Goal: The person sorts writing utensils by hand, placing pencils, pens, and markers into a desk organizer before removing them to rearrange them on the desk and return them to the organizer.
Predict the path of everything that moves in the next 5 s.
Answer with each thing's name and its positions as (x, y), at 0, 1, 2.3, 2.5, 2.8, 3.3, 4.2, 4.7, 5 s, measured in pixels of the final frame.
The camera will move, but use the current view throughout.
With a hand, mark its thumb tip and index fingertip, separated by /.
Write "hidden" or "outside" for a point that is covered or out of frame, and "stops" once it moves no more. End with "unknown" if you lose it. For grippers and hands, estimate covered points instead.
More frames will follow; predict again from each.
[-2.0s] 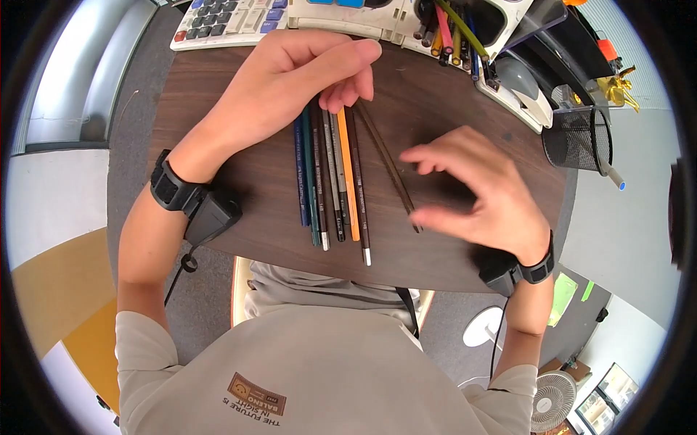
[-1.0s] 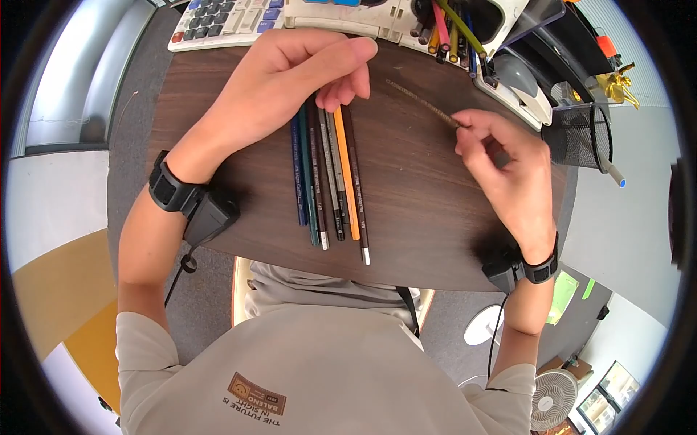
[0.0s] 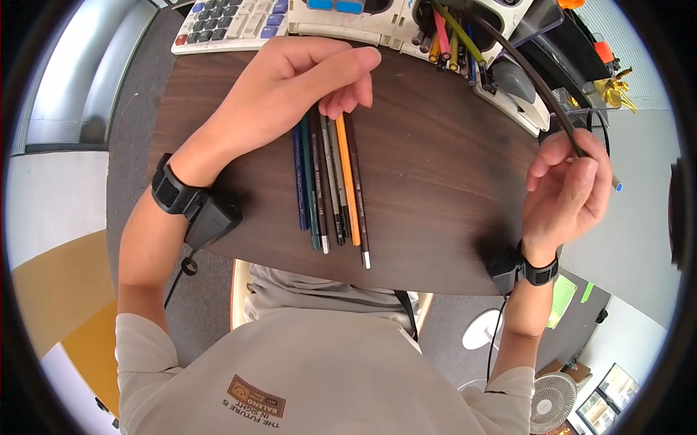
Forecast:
dark maroon pencil with white end: (357, 183) (357, 183) (367, 178) (394, 165) (429, 133) (443, 91) (508, 73) (476, 53) hidden
orange pencil: (347, 167) (347, 167) (354, 159) (379, 148) (400, 117) (400, 99) stops
right hand: (587, 165)/(569, 120) (466, 148)/(453, 131) (392, 254)/(376, 238) (405, 224)/(396, 208) (446, 158)/(440, 127) (471, 132)/(470, 113) (592, 182)/(514, 106) (517, 127)/(522, 73) (513, 133)/(522, 76)

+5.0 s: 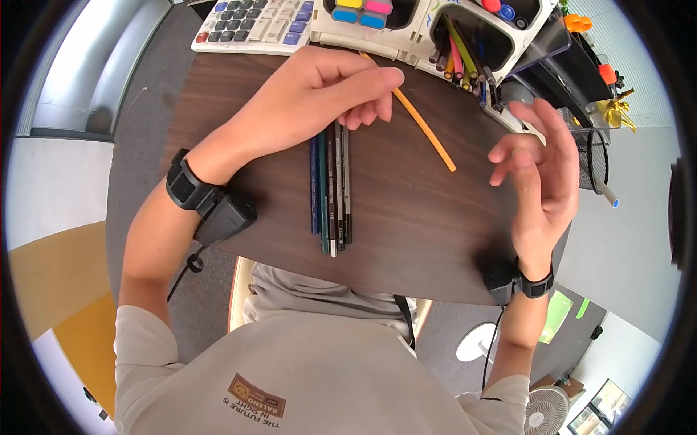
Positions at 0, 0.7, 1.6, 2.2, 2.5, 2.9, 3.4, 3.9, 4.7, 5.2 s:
orange pencil: (414, 112) (418, 117) (452, 130) (473, 173) (500, 144) (526, 117) (491, 70) stops
right hand: (518, 150)/(529, 98) (445, 184)/(444, 162) (503, 163)/(498, 144) (544, 251)/(524, 248) (545, 277)/(529, 253) (539, 219)/(535, 208) (504, 147)/(543, 81) (492, 157)/(514, 93) (416, 239)/(395, 221) (401, 251)/(375, 227)

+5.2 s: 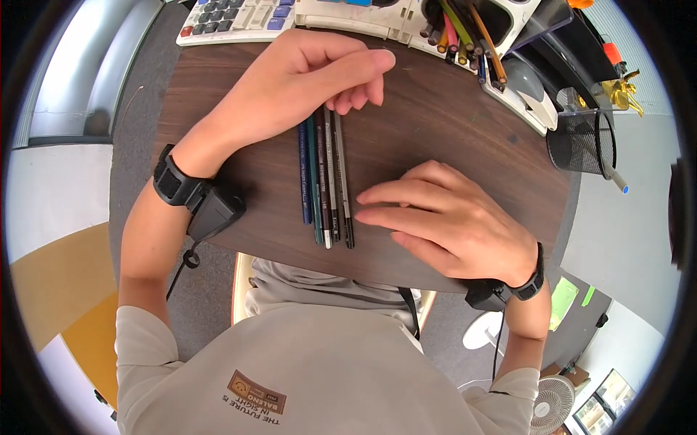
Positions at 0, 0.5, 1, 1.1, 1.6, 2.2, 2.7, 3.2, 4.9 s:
grey pencil with black end: (342, 171) (385, 158) (423, 139) (431, 119) (533, 100) (484, 47) hidden hidden hidden
right hand: (400, 240)/(370, 216) (394, 228)/(381, 214) (444, 168)/(443, 148) (458, 158)/(450, 136) (596, 271)/(553, 222) (521, 117)/(544, 58) (507, 132)/(508, 79) (459, 155)/(442, 129) (431, 177)/(419, 162)

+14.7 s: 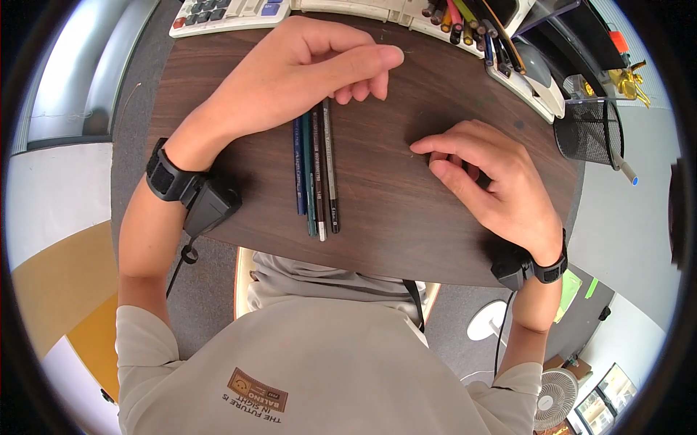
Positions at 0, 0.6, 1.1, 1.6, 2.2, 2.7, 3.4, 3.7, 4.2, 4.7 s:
orange pencil: (504, 33) (504, 33) (504, 33) (508, 28) (488, 20) stops
grey pencil with black end: (330, 157) (330, 157) (330, 157) (330, 157) (330, 157) (330, 167) (377, 143) (427, 123) (457, 126) (479, 81)
left hand: (390, 56)/(372, 98) (390, 56)/(372, 98) (390, 55)/(372, 98) (390, 60)/(373, 97) (392, 66)/(370, 101) (394, 63)/(380, 101) (387, 59)/(377, 95) (386, 55)/(377, 87) (375, 68)/(385, 101) (373, 60)/(386, 86)

